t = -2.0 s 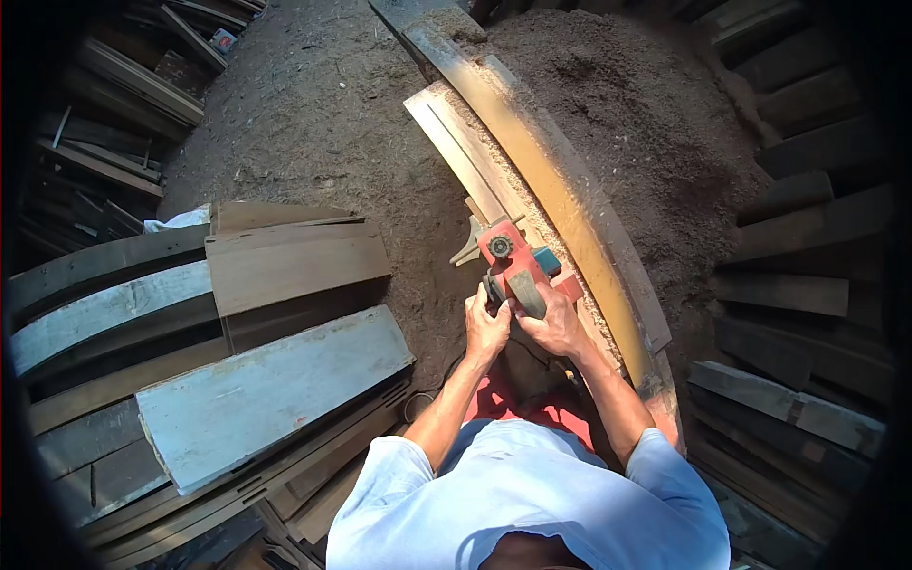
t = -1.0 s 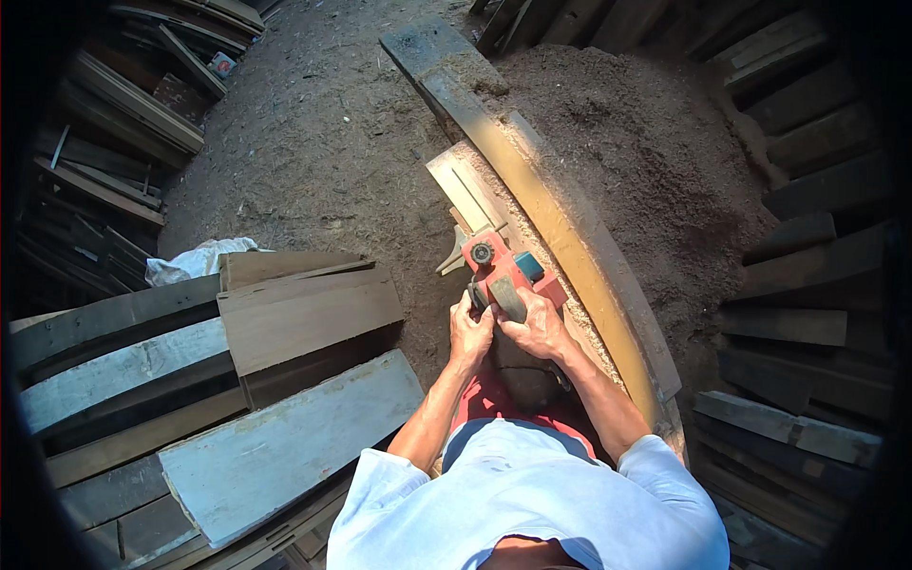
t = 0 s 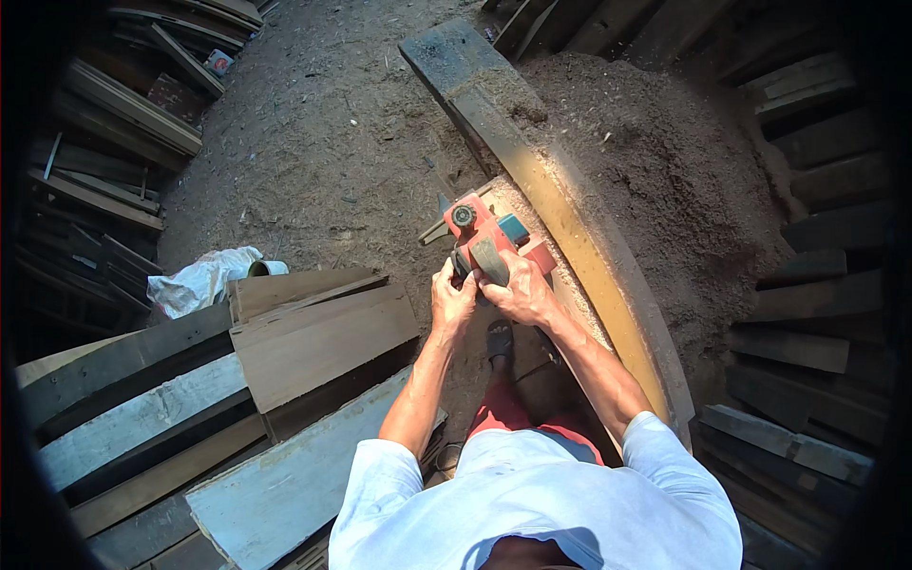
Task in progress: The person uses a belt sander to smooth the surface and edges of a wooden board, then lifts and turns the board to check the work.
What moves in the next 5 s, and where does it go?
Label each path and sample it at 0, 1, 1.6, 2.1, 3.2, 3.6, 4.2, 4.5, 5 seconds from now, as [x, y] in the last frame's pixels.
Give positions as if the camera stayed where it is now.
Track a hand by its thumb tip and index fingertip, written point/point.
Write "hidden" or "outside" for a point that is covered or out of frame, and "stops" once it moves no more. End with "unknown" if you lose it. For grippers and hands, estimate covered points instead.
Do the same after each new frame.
red electric planer/sander: [486, 241] [538, 371] [582, 452] [578, 464] [573, 457] [570, 455] [547, 405] [539, 387] [524, 403]
left hand: [475, 270]/[472, 258] [512, 362]/[494, 328] [639, 447]/[678, 429] [646, 450]/[681, 425] [632, 421]/[673, 415] [555, 432]/[587, 409] [474, 264]/[490, 232] [461, 223]/[460, 187] [473, 391]/[452, 380]
right hand: [487, 286]/[496, 269] [524, 400]/[530, 360] [565, 453]/[570, 448] [564, 469]/[571, 464] [562, 464]/[564, 463] [558, 457]/[567, 448] [537, 425]/[550, 410] [532, 410]/[540, 389] [522, 438]/[524, 416]

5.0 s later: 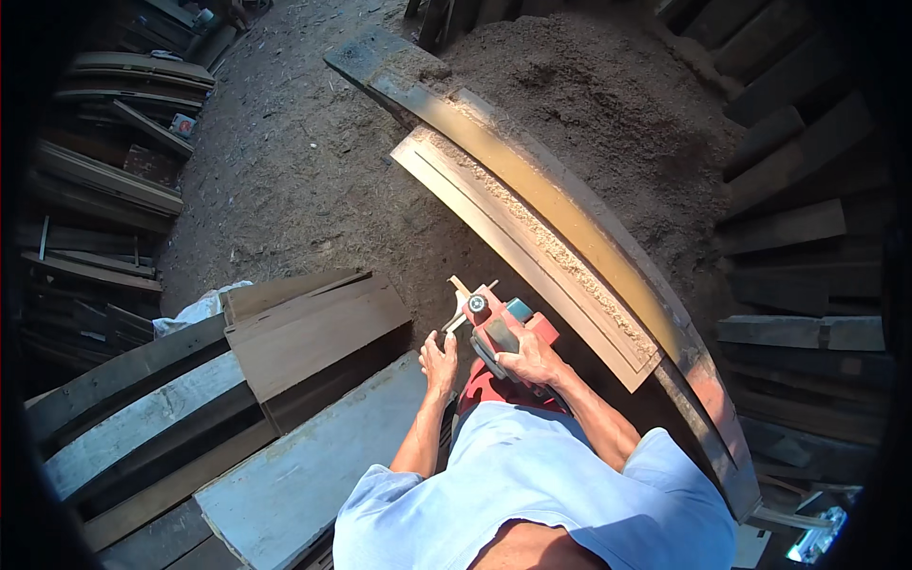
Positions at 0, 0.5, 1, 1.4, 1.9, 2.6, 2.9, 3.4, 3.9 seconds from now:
red electric planer/sander: [496, 325] [574, 375] [632, 397] [621, 388] [613, 375] [566, 317] [601, 357] [611, 374] [582, 337]
left hand: [451, 336]/[433, 334] [570, 409]/[547, 394] [630, 424]/[609, 409] [617, 415]/[596, 399] [609, 402]/[594, 383] [563, 347]/[548, 331] [597, 386]/[576, 369] [605, 402]/[586, 383] [577, 369]/[556, 351]
right hand: [502, 360]/[501, 342] [591, 425]/[585, 400] [646, 435]/[643, 418] [635, 426]/[635, 413] [627, 414]/[625, 400] [582, 361]/[578, 337] [614, 398]/[612, 379] [626, 415]/[624, 399] [598, 379]/[593, 360]

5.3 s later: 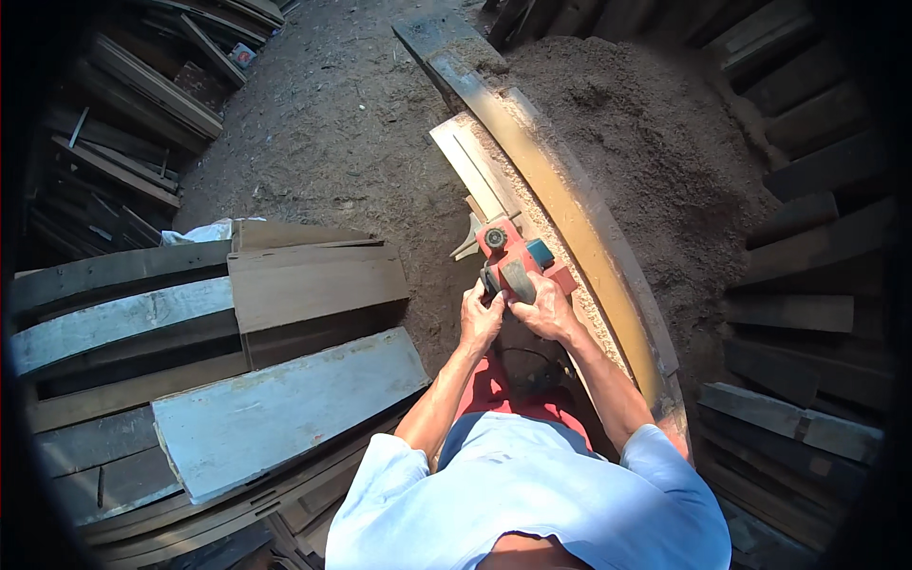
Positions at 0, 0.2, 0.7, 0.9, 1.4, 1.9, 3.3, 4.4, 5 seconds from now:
red electric planer/sander: [513, 261] [503, 246] [483, 209] [472, 193] [442, 144] [514, 250] [403, 165] [431, 248] [433, 253]
left hand: [505, 294]/[498, 276] [497, 283]/[489, 266] [475, 246]/[466, 229] [465, 228]/[456, 212] [437, 172]/[438, 170] [506, 287]/[486, 267] [401, 196]/[389, 188] [438, 287]/[425, 279] [440, 296]/[427, 289]
right hand: [514, 302]/[519, 285] [506, 289]/[513, 272] [481, 247]/[489, 235] [470, 227]/[478, 216] [436, 169]/[446, 162] [515, 291]/[517, 272] [396, 189]/[403, 177] [417, 262]/[427, 255] [424, 269]/[437, 262]

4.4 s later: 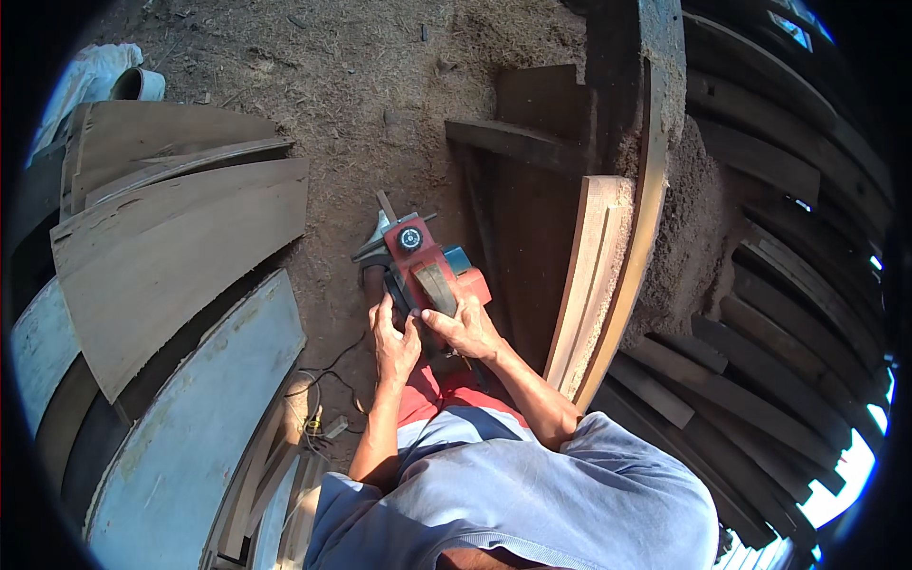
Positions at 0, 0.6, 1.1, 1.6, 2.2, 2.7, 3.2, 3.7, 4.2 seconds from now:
red electric planer/sander: [426, 268] [420, 269] [461, 312] [439, 297] [402, 302] [409, 305] [416, 318] [431, 344] [481, 420]
left hand: [411, 316]/[389, 292] [407, 326]/[386, 304] [454, 359]/[430, 338] [571, 350]/[555, 342] [574, 356]/[563, 351] [573, 356]/[562, 348] [562, 347]/[549, 346] [550, 343]/[532, 338] [536, 325]/[523, 330]
right hand: [427, 316]/[428, 290] [425, 318]/[428, 293] [456, 344]/[457, 319] [435, 326]/[443, 347] [401, 331]/[403, 326] [407, 335]/[406, 327] [415, 351]/[414, 335] [432, 391]/[433, 380] [466, 446]/[488, 410]

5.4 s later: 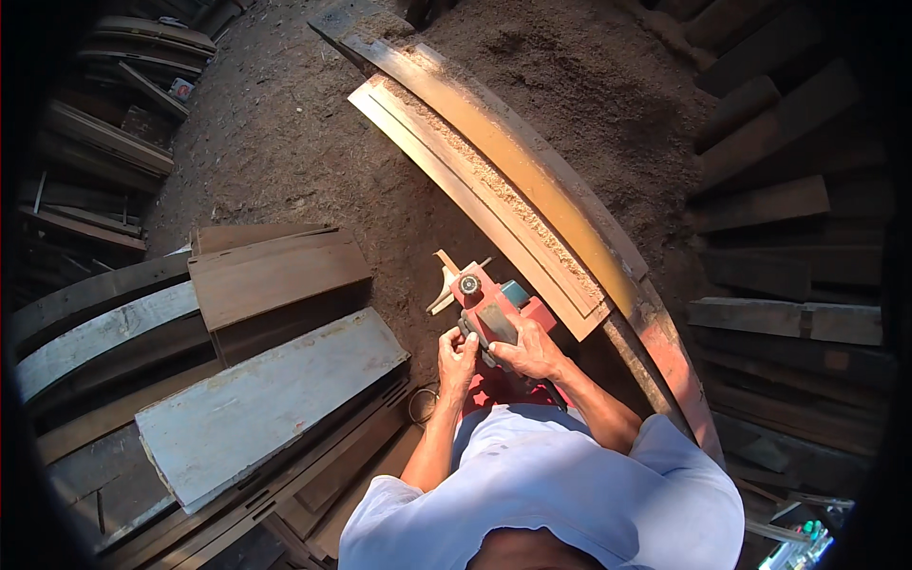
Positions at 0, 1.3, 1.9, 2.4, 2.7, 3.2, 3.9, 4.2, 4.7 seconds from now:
red electric planer/sander: [489, 306] [543, 306] [501, 253] [469, 222] [447, 200] [399, 154] [328, 124] [368, 196] [489, 294]
left hand: [474, 335]/[458, 328] [543, 337]/[511, 320] [503, 285]/[473, 269] [469, 251]/[445, 237] [447, 225]/[432, 216] [396, 174]/[384, 168] [324, 146]/[321, 141] [366, 225]/[356, 223] [489, 208]/[488, 169]
right hand: [497, 349]/[495, 330] [560, 353]/[558, 335] [515, 294]/[509, 276] [474, 255]/[476, 241] [449, 231]/[452, 217] [393, 172]/[397, 160] [318, 137]/[329, 127] [359, 206]/[368, 194] [493, 313]/[501, 313]

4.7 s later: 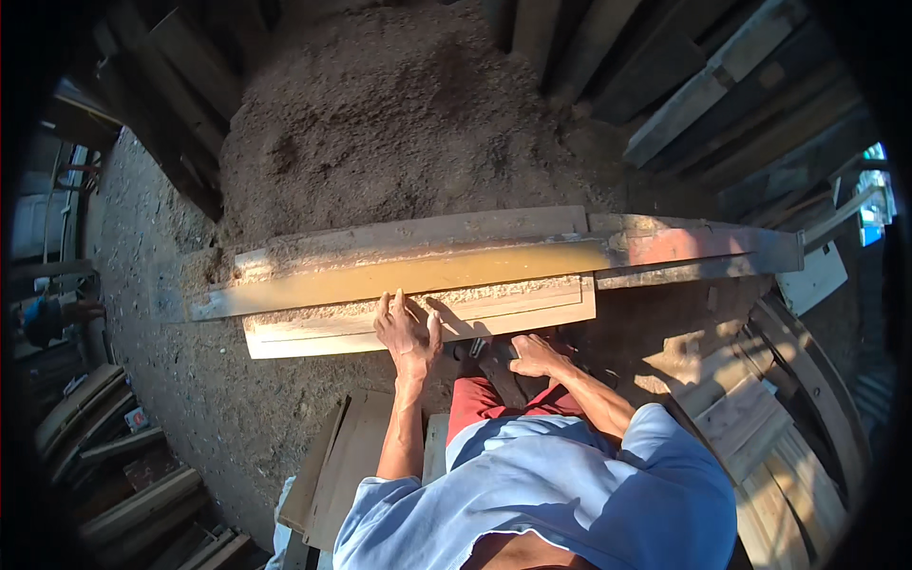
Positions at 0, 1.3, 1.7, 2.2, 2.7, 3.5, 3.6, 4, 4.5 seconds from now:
red electric planer/sander: [499, 351] hidden hidden hidden [612, 300] [612, 300] [612, 300] hidden hidden
left hand: [435, 317]/[399, 293] [443, 305]/[399, 286] [440, 307]/[396, 288] [459, 297]/[413, 277] [615, 289]/[621, 238] [578, 355]/[565, 349] [509, 359]/[505, 364] [332, 324]/[341, 316] [337, 338]/[336, 330]
right hand: [517, 364]/[521, 354] [626, 316]/[625, 321] [617, 338]/[614, 343] [603, 330]/[602, 335] [653, 263]/[666, 247] [582, 296]/[576, 299] [574, 284]/[566, 287] [575, 344]/[570, 344] [582, 323]/[575, 319]

